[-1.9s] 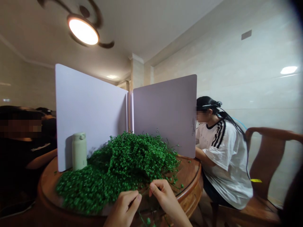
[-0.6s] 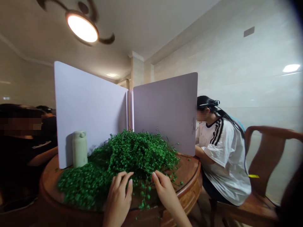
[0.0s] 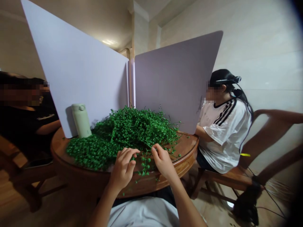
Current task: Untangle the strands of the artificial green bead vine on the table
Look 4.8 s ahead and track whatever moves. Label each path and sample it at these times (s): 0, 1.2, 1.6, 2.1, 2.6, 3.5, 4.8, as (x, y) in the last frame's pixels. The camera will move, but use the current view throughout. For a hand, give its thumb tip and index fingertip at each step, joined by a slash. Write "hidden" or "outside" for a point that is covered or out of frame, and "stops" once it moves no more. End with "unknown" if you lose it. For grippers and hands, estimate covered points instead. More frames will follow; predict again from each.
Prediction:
green bead vine sprig: (145, 161) (150, 154) (145, 155) (143, 157) (146, 161) (148, 168) (149, 166)
left hand: (135, 162)/(141, 154) (141, 153)/(139, 153) (142, 154)/(142, 156) (143, 159)/(141, 151) (143, 161)/(144, 161) (143, 164)/(144, 166) (145, 164)/(144, 164)
right hand: (152, 148)/(152, 154) (164, 158)/(168, 156) (143, 165)/(142, 157) (145, 160)/(148, 166) (143, 163)/(149, 167) stops

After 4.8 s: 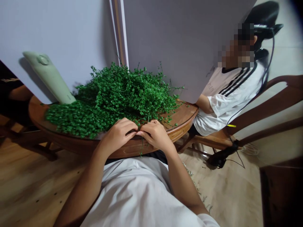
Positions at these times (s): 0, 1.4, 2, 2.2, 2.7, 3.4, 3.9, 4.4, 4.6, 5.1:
green bead vine sprig: (141, 134) (137, 134) (137, 133) (137, 133) (134, 130) (138, 127) (139, 129) (136, 133) stops
left hand: (137, 132)/(136, 132) (131, 135)/(132, 139) (130, 135)/(130, 141) (128, 134)/(129, 141) (119, 125)/(123, 127) (135, 127)/(138, 126) (136, 129)/(136, 131) (138, 137)/(131, 138) (138, 138)/(131, 138) (132, 128)/(130, 136)
right hand: (136, 133)/(143, 136) (138, 133)/(144, 138) (138, 133)/(144, 137) (139, 132)/(145, 137) (139, 130)/(146, 135) (139, 131)/(141, 133) (142, 130)/(143, 134) (134, 137)/(142, 137) (134, 138)/(141, 137) (134, 141)/(139, 141)

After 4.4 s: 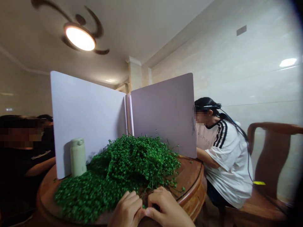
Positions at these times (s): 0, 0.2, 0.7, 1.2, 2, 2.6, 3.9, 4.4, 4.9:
green bead vine sprig: (144, 206) (144, 206) (143, 207) (144, 206) (148, 201) (147, 202) (146, 200) (145, 202) (145, 202)
left hand: (147, 212)/(140, 215) (147, 212)/(139, 216) (140, 199)/(138, 212) (140, 197)/(138, 209) (126, 185)/(126, 188) (144, 198)/(142, 200) (140, 195)/(142, 201) (137, 197)/(136, 210) (136, 198)/(136, 211)
right hand: (143, 212)/(151, 213) (143, 213)/(150, 213) (143, 218)/(149, 221) (142, 220)/(155, 219) (146, 205)/(156, 219) (146, 210)/(151, 218) (145, 209)/(159, 217) (148, 211)/(161, 217) unknown

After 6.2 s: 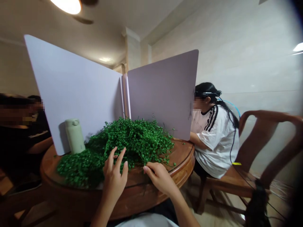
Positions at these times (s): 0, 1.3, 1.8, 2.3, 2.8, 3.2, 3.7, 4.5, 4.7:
green bead vine sprig: (143, 170) (136, 174) (138, 173) (139, 175) (138, 176) (139, 175) (141, 175) (165, 149) (174, 130)
left hand: (125, 162)/(125, 151) (124, 165)/(125, 171) (130, 171)/(133, 168) (137, 175)/(139, 173) (137, 174)/(136, 177) (134, 172)/(134, 177) (122, 164)/(122, 170) (124, 164)/(126, 160) (124, 164)/(126, 160)
right hand: (143, 169)/(146, 178) (140, 178)/(142, 186) (141, 173)/(145, 182) (138, 177)/(145, 185) (139, 178)/(146, 185) (139, 179)/(145, 186) (141, 179)/(149, 186) (161, 134)/(154, 140) (174, 125)/(166, 129)

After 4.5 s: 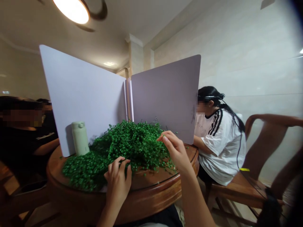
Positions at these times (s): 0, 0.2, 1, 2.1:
green bead vine sprig: (169, 151) (178, 133) (176, 128) (145, 159)
left hand: (127, 166)/(129, 162) (127, 166)/(129, 162) (129, 167)/(130, 163) (136, 173)/(140, 153)
right hand: (164, 137)/(158, 142) (178, 128)/(169, 132) (180, 129)/(177, 130) (150, 155)/(147, 153)

